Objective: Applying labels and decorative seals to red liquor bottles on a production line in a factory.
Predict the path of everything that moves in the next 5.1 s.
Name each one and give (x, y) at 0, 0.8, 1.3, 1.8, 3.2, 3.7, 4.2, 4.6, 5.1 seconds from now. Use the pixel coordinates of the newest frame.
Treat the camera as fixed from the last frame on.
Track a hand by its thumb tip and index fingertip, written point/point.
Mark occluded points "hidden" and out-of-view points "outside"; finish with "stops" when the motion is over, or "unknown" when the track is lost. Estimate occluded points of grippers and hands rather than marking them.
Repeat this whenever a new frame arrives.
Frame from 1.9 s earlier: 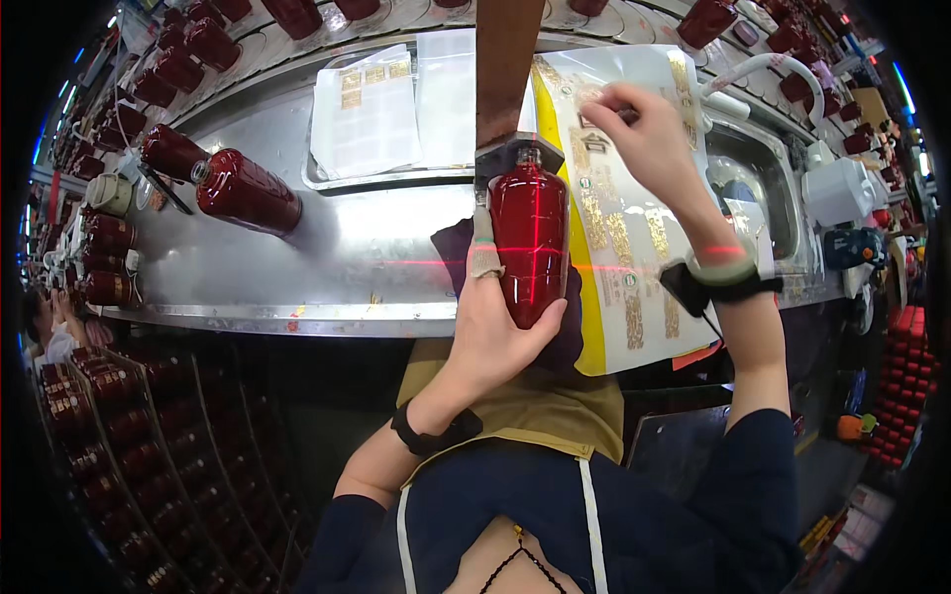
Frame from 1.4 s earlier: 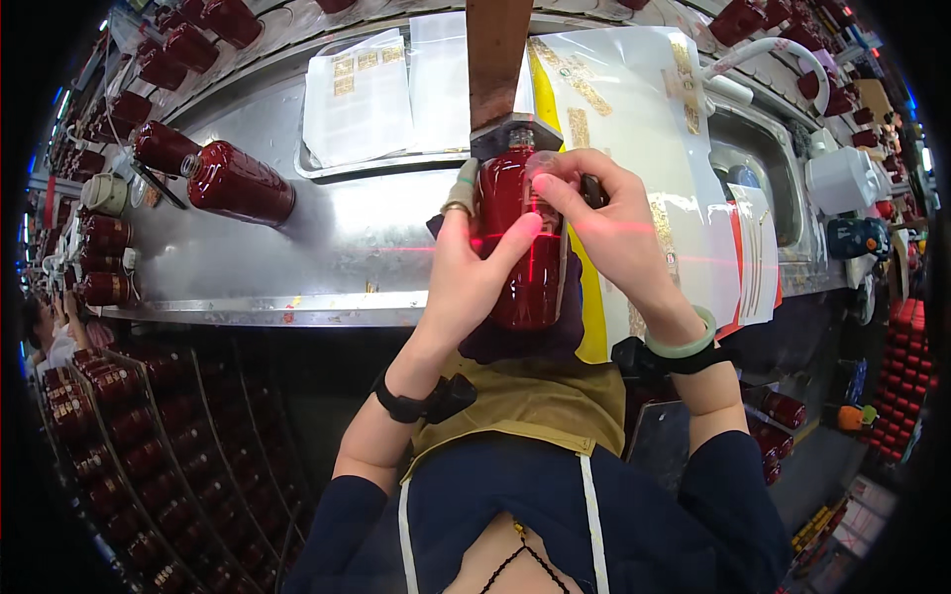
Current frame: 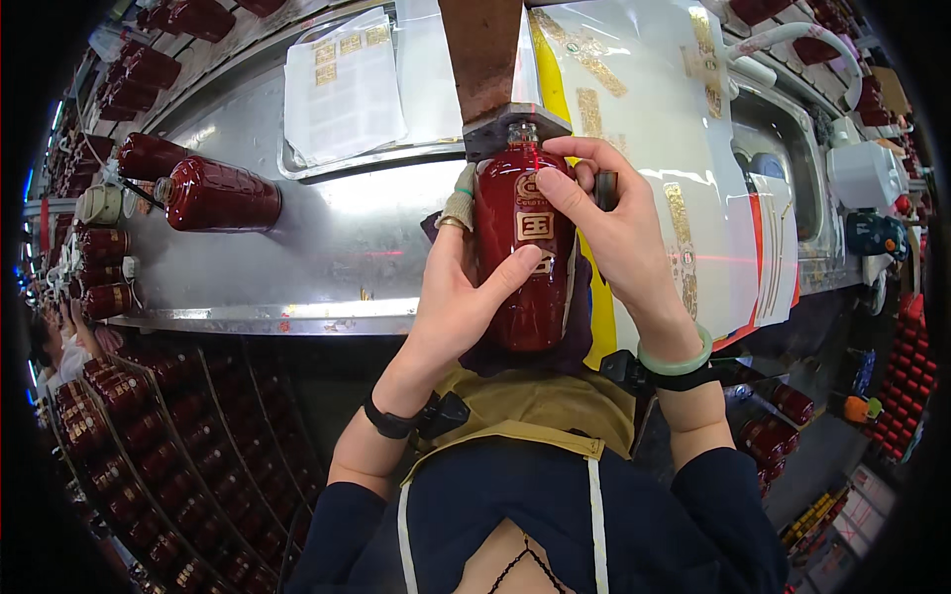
dark green scraper: (605, 190) (605, 228) (601, 199) (604, 200) (622, 182) (598, 223) (512, 324) (520, 296) (631, 178)
right hand: (538, 180)/(545, 156) (542, 219)/(562, 161) (536, 185)/(550, 158) (537, 184)/(551, 159) (583, 188)/(576, 154) (568, 229)/(581, 166) (547, 329)/(519, 319) (550, 307)/(532, 304) (620, 186)/(621, 150)

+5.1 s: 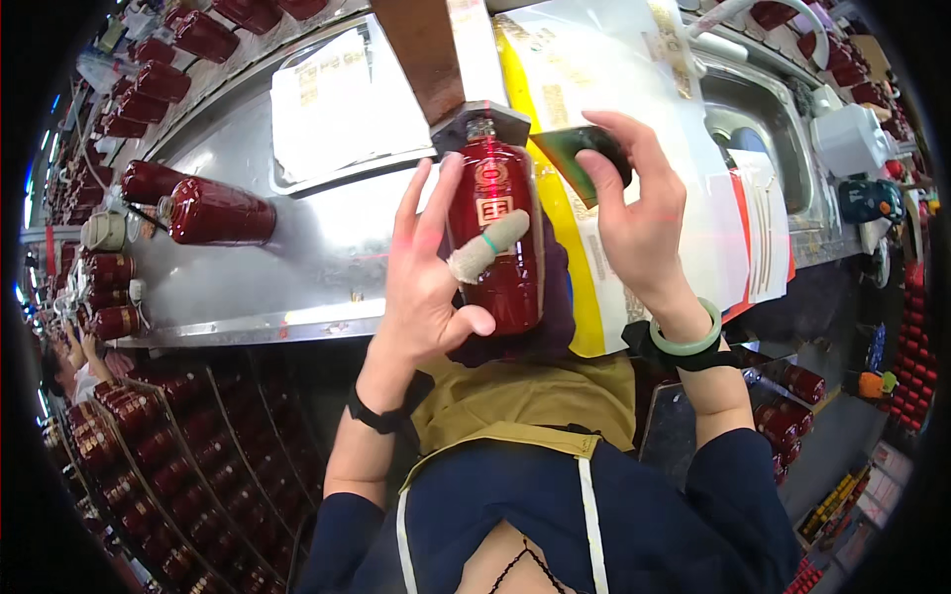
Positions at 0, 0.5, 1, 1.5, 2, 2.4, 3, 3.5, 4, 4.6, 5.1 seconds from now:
dark green scraper: (584, 157) (729, 167) (686, 166) (637, 166) hidden hidden hidden hidden (606, 268) (596, 250) (595, 251)
gold Chinese character decal: (495, 208) (485, 207) (483, 204) (486, 201) (476, 205) (494, 200) (494, 196) (491, 208) stops
gold band decal with green seal: hidden hidden hidden hidden (667, 187) (726, 138) (706, 132) (634, 180) (498, 288) (501, 263) (503, 263)
left hand: (493, 321)/(490, 198) (507, 321)/(498, 222) (514, 327)/(441, 231) (499, 311)/(451, 228) (492, 310)/(447, 230) (492, 310)/(454, 231) (499, 304)/(454, 224) (496, 310)/(425, 216) (467, 300)/(441, 260) (426, 269)/(427, 254) (453, 270)/(438, 251)
right hand: (575, 167)/(570, 132) (712, 186)/(729, 208) (756, 154)/(768, 160) (626, 163)/(616, 151) (679, 134)/(691, 134) (709, 101)/(701, 103) (702, 129)/(710, 132) (644, 203)/(627, 156) (564, 288)/(555, 260) (547, 257)/(557, 251) (547, 256)/(559, 252)

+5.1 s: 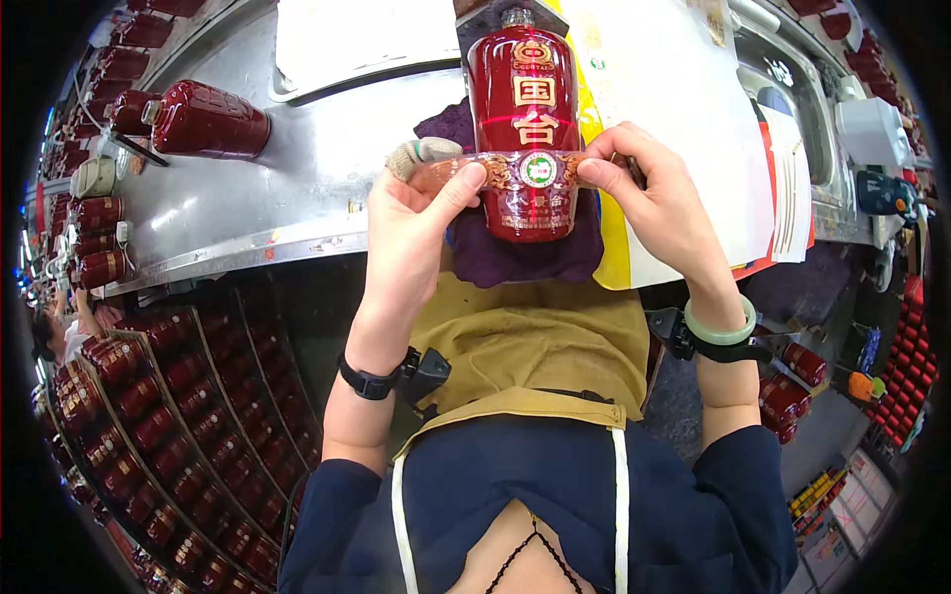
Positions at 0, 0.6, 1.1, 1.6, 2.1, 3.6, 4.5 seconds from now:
dark green scraper: (633, 169) (631, 170) (630, 170) (630, 170) (643, 160) (611, 160) (608, 162)
left hand: (475, 170)/(457, 151) (476, 172)/(459, 153) (478, 173)/(461, 153) (478, 172)/(462, 153) (481, 173)/(453, 141) (532, 167)/(470, 102) (536, 164)/(473, 101)
right hand: (582, 168)/(592, 167) (580, 165)/(589, 165) (580, 166)/(589, 164) (579, 165)/(588, 163) (594, 156)/(609, 136) (551, 157)/(577, 147) (548, 161)/(576, 146)

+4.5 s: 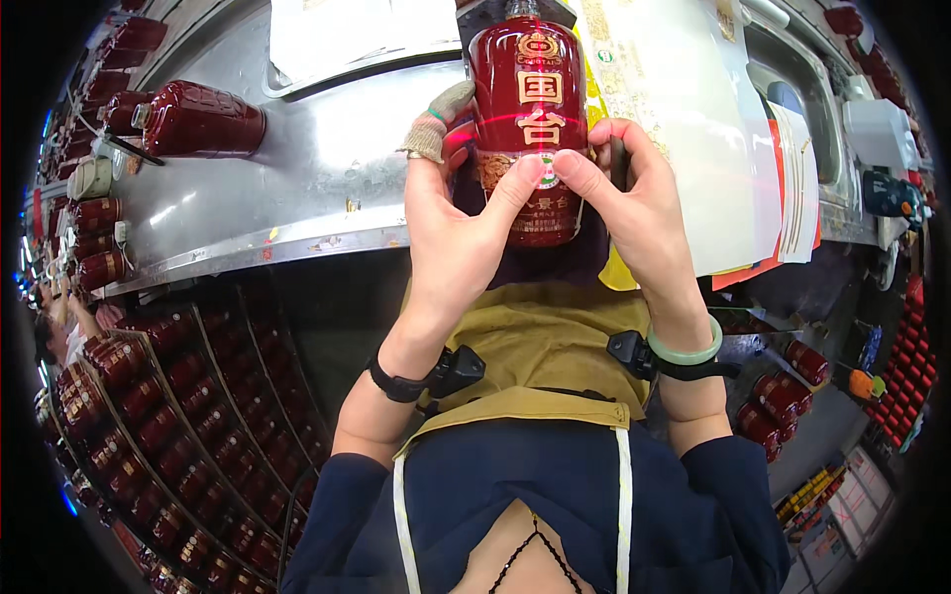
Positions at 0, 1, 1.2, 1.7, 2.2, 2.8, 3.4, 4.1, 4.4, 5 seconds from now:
dark green scraper: (617, 160) (636, 172) (587, 219) (619, 228) (634, 217) (632, 180) (620, 179) (606, 207) (624, 215) (619, 178)
gold Chinese character decal: (539, 88) (540, 84) (537, 83) (540, 82) (540, 82) (577, 91) (585, 90) (565, 93) (517, 88) hidden
left hand: (541, 163)/(475, 96) (517, 196)/(466, 111) (516, 196)/(466, 111) (558, 289)/(540, 202) (536, 272)/(500, 164) (445, 148)/(465, 105) (481, 150)/(500, 132) (553, 280)/(465, 151) (532, 225)/(485, 144) (528, 227)/(483, 148)
right hand: (554, 159)/(583, 143) (646, 162)/(644, 122) (598, 201)/(609, 160) (616, 210)/(624, 187) (637, 198)/(635, 175) (584, 166)/(603, 117) (550, 170)/(588, 116) (540, 228)/(592, 120) (545, 241)/(590, 120) (565, 167)/(574, 125)

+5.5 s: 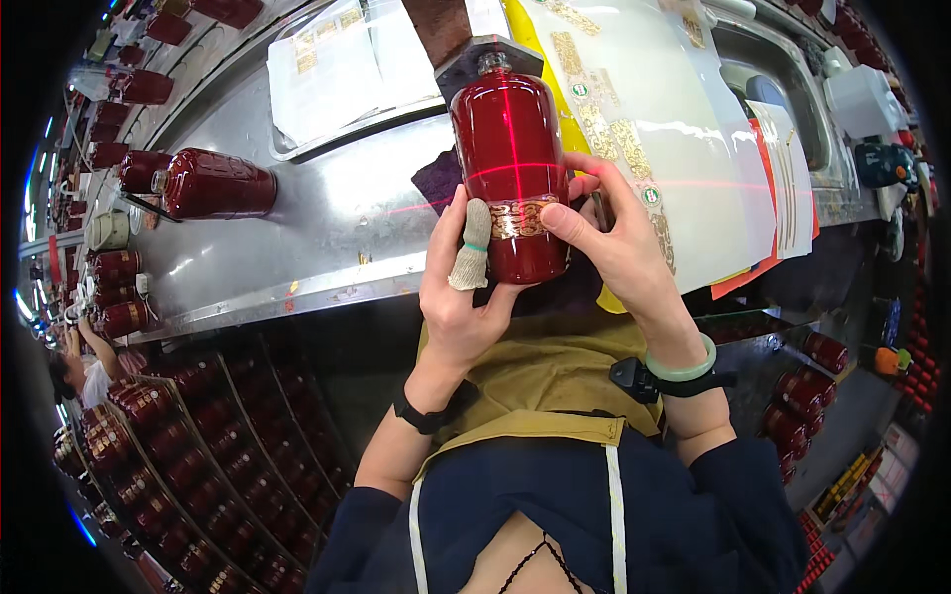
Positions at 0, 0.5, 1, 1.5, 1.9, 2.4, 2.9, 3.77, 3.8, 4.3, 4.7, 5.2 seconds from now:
dark green scraper: (600, 209) (605, 206) (614, 193) (583, 217) (563, 257) (575, 224) (540, 274) (496, 291) (499, 276) (544, 150) (526, 174) (533, 202)
gold Chinese character decal: hidden hidden hidden (499, 135) (515, 130) (543, 131) hidden hidden hidden hidden hidden (539, 132)
gold band decal with green seal: (519, 218) (509, 218) (523, 214) (515, 211) (524, 206) (520, 211) (532, 209) (536, 211) (537, 212) (524, 213) (521, 214) (506, 216)
left hand: (521, 264)/(482, 206) (564, 287)/(545, 206) (534, 254)/(466, 166) (535, 261)/(468, 175) (523, 258)/(469, 176) (531, 258)/(461, 171) (530, 259)/(478, 186) (536, 257)/(452, 183) (535, 257)/(449, 183) (541, 262)/(441, 182) (534, 261)/(455, 182) (540, 263)/(468, 180)
right hand: (539, 212)/(555, 166) (621, 174)/(601, 148) (615, 175)/(619, 156) (599, 186)/(593, 165) (584, 283)/(567, 276) (578, 269)/(566, 255) (580, 271)/(568, 273) (547, 293)/(528, 286) (543, 270)/(528, 257) (553, 175)/(540, 157) (561, 197)/(544, 191) (542, 225)/(531, 206)

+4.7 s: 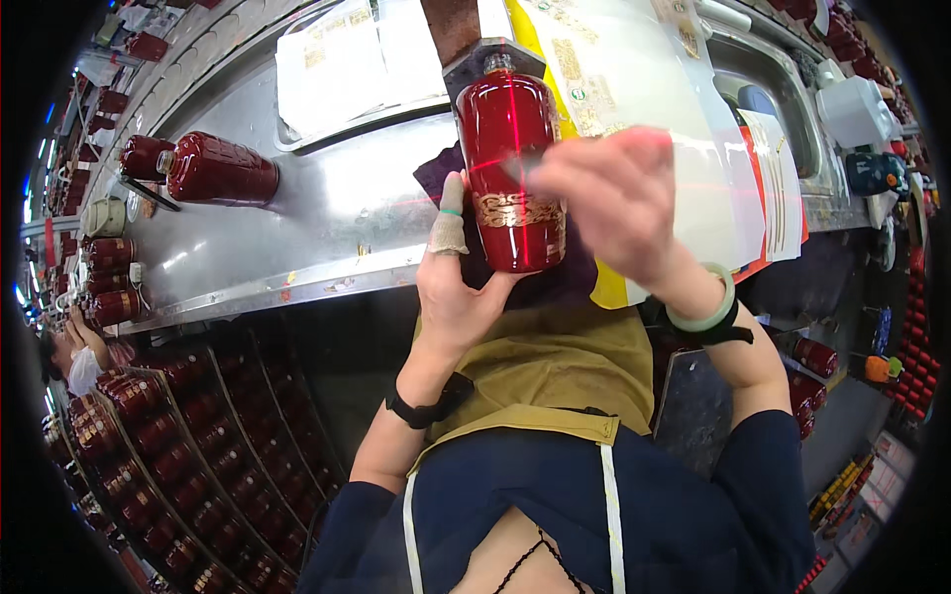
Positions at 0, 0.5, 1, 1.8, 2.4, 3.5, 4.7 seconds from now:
dark green scraper: (523, 168) (530, 195) (516, 213) (530, 205) (540, 205) (571, 189) (540, 260)
gold Chinese character decal: hidden (535, 131) (483, 143) (460, 142) hidden (467, 136) hidden
gold band decal with green seal: (517, 208) (502, 210) (493, 213) (503, 211) (498, 210) (519, 205) (530, 207)
left hand: (528, 256)/(454, 176) (534, 258)/(466, 175) (526, 263)/(461, 177) (523, 253)/(470, 178) (516, 259)/(475, 187) (509, 247)/(460, 171) (516, 261)/(481, 192)
right hand: (556, 191)/(540, 183) (538, 217)/(528, 197) (556, 228)/(533, 220) (563, 243)/(539, 228) (567, 242)/(549, 228) (574, 218)/(568, 206) (566, 275)/(545, 268)

